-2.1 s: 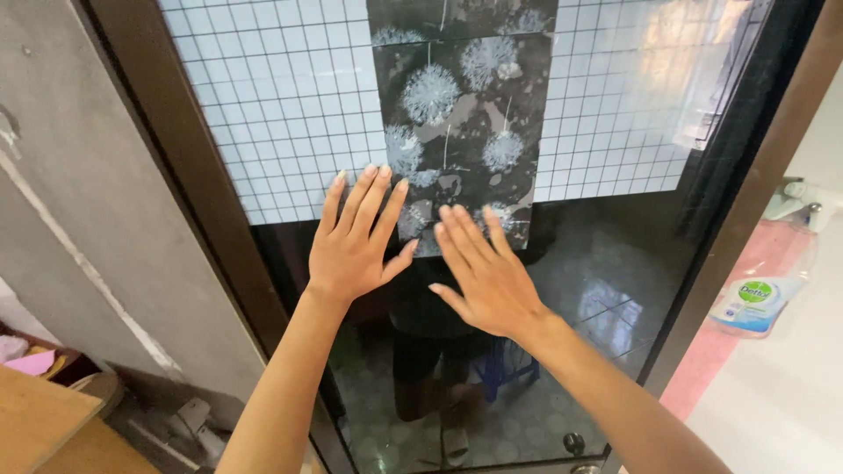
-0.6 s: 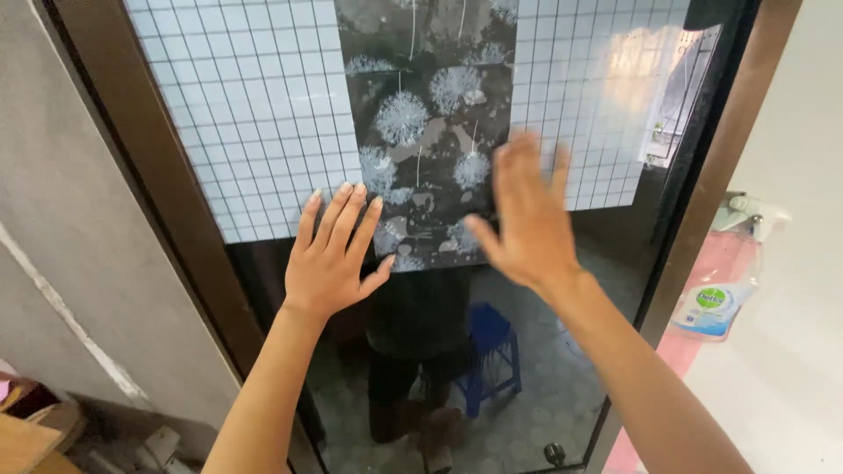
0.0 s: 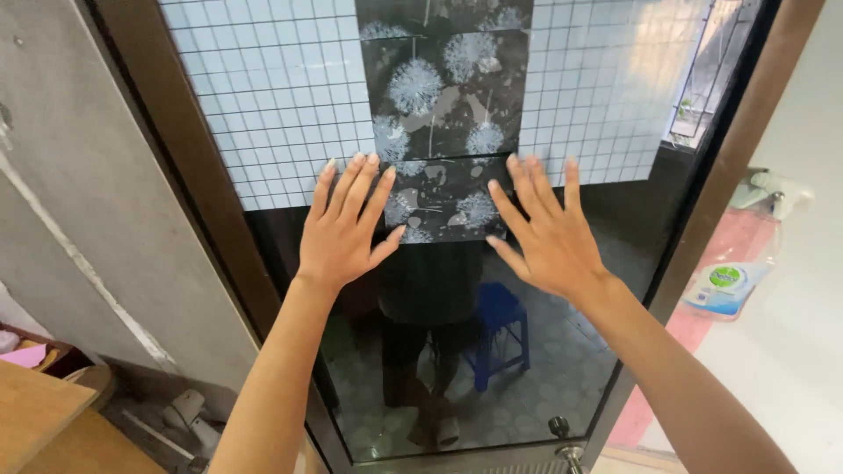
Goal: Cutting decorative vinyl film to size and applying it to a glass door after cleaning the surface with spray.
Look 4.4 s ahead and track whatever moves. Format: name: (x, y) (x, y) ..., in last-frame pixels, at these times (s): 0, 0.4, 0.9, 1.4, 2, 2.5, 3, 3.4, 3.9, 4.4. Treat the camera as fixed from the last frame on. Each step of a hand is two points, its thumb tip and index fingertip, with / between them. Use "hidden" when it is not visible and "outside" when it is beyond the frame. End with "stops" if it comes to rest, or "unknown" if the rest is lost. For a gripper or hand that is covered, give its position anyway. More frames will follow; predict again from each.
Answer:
left hand: (405, 224)/(396, 171) (406, 226)/(396, 172) (407, 225)/(396, 172) (406, 224)/(397, 172) (407, 224)/(398, 173) (408, 226)/(398, 173) (404, 224)/(403, 177) (404, 224)/(403, 176) (406, 224)/(403, 176) (406, 228)/(409, 183)
right hand: (486, 236)/(485, 181) (502, 211)/(502, 164) (503, 206)/(506, 159) (504, 202)/(509, 155) (505, 201)/(510, 154) (504, 202)/(510, 154) (497, 207)/(510, 153) (496, 205)/(510, 153) (498, 206)/(510, 153) (500, 209)/(508, 160)

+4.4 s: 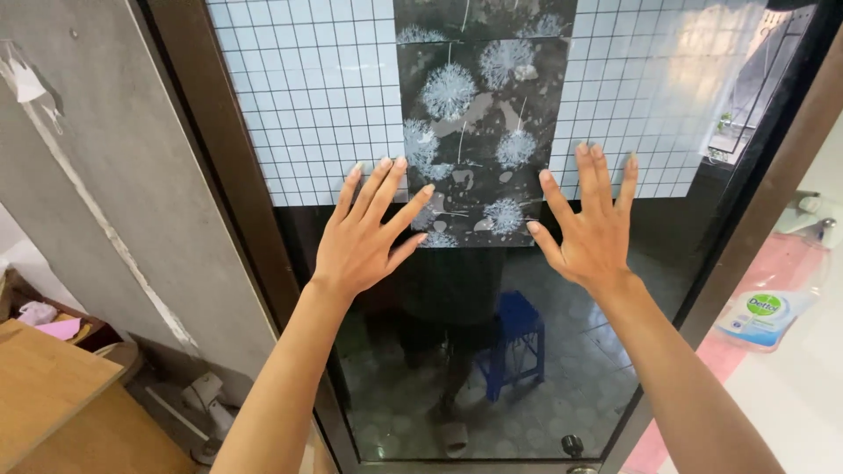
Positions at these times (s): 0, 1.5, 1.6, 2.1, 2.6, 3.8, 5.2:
left hand: (429, 231)/(435, 186) (433, 246)/(411, 174) (426, 269)/(402, 204) outside unknown
right hand: (527, 218)/(538, 168) (522, 224)/(542, 174) (525, 227)/(547, 176) outside outside outside (475, 227)/(484, 236)

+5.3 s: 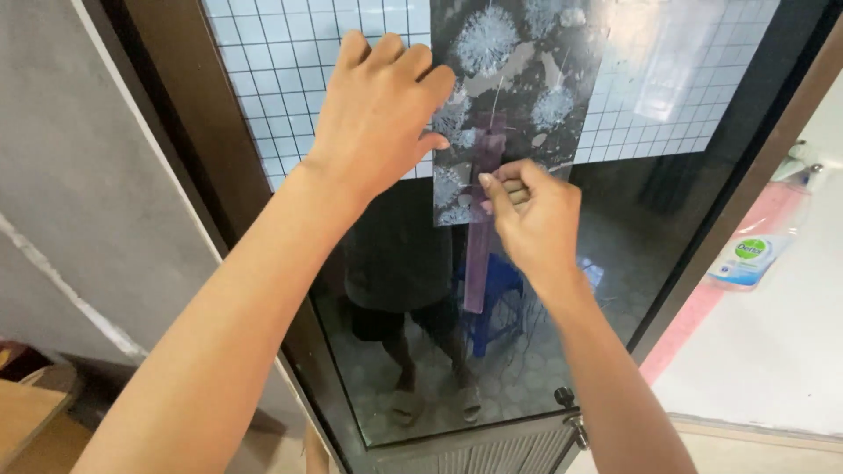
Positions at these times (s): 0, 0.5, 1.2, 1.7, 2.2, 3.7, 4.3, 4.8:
translucent pink plastic ruler: (482, 213) (443, 214) (547, 203) (632, 185) (628, 184) (469, 234) (479, 239) (456, 244)
left hand: (442, 139)/(424, 99) (439, 138)/(421, 100) (435, 135)/(413, 114) (437, 137)/(418, 110) (438, 136)/(418, 114) (440, 136)/(420, 103) stops
right hand: (484, 178)/(493, 188) (453, 180)/(463, 189) (575, 167)/(570, 167) (575, 143)/(612, 154) (577, 143)/(610, 151) (473, 198)/(484, 175) (492, 197)/(503, 172) (470, 203)/(482, 197)

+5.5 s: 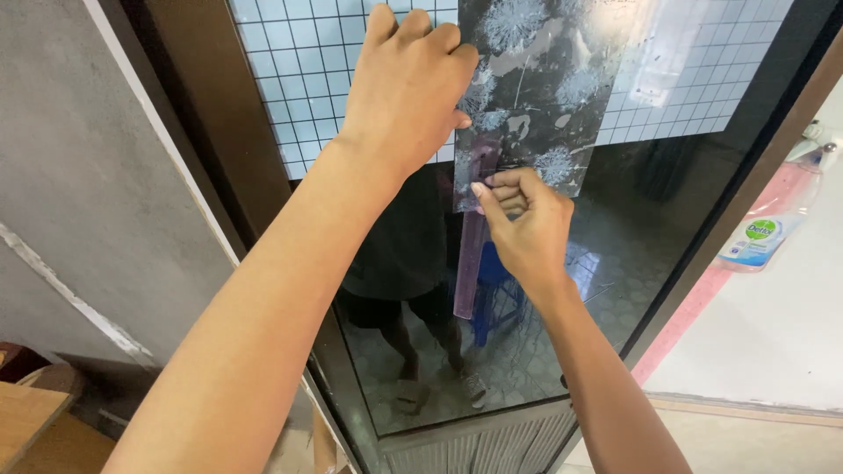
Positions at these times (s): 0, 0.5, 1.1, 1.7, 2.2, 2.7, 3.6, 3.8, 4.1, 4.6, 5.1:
translucent pink plastic ruler: (473, 229) (468, 233) (474, 235) (489, 224) (478, 224) (470, 226) (565, 232) (630, 195) (632, 187) (627, 186) (628, 209)
left hand: (463, 116)/(449, 77) (463, 116)/(448, 77) (462, 116)/(452, 74) (463, 116)/(447, 78) (462, 118)/(448, 79) (464, 114)/(450, 76) (460, 116)/(441, 90) (460, 119)/(439, 92) (459, 120)/(442, 93) (458, 121)/(443, 92) (442, 132)/(457, 102)
right hand: (476, 187)/(489, 188) (474, 187)/(483, 188) (482, 188)/(492, 197) (495, 177)/(508, 186) (478, 178)/(495, 190) (470, 178)/(489, 194) (599, 168)/(582, 171) (642, 124)/(645, 136) (596, 120)/(633, 125) (595, 117)/(633, 123) (619, 131)/(617, 141)

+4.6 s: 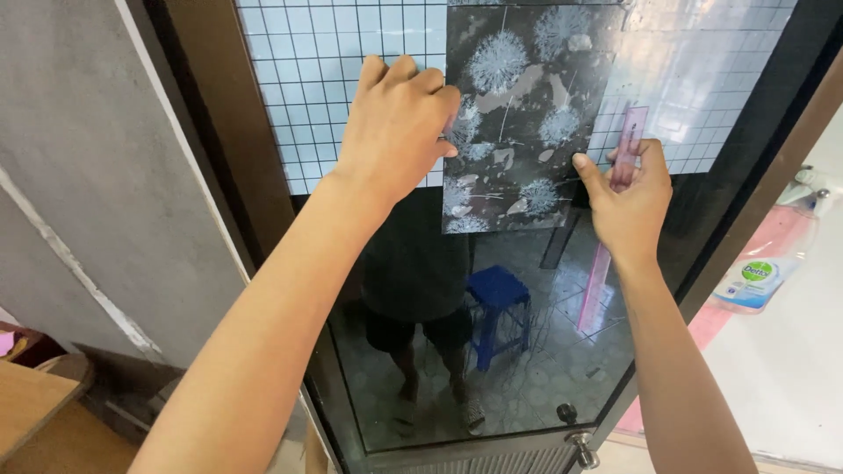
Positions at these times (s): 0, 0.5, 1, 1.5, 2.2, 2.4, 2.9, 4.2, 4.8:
translucent pink plastic ruler: (610, 221) (609, 244) (575, 266) (528, 250) (508, 246) (510, 246) (503, 240) (511, 252) (475, 247)
left hand: (449, 151)/(434, 126) (432, 162)/(443, 136) (426, 201)/(447, 155) (420, 209)/(448, 154) (440, 231)/(454, 151) (446, 224)/(455, 152) (445, 219)/(458, 148) (449, 220)/(462, 141) (446, 221)/(461, 141)
right hand: (580, 154)/(617, 162) (600, 169)/(601, 179) (588, 190)/(567, 197) (535, 191)/(528, 189) (519, 195)/(518, 185) (518, 192)/(517, 186) (512, 189)/(515, 187) (518, 196)/(517, 195) (474, 188)/(478, 195)

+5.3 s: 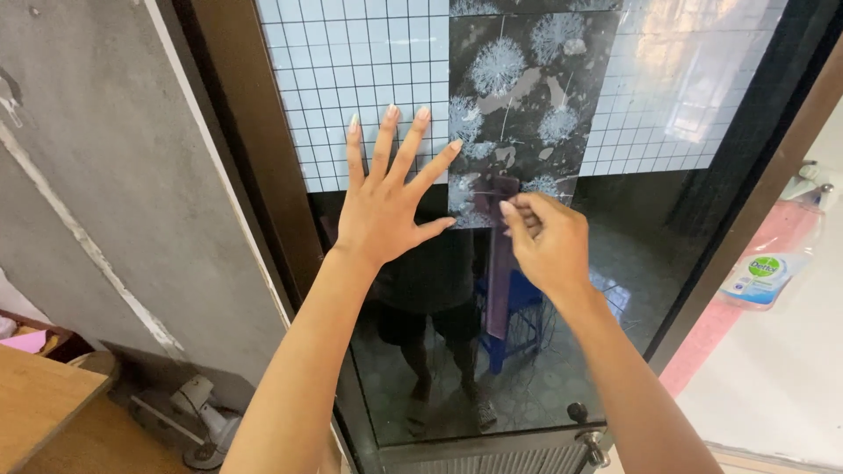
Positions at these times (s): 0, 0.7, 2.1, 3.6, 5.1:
translucent pink plastic ruler: (501, 257) (513, 261) (466, 264) (541, 233) (536, 247)
right hand: (503, 206)/(504, 206) (513, 214)/(512, 214) (463, 216)/(470, 220) (559, 168)/(561, 181) (543, 204)/(538, 203)

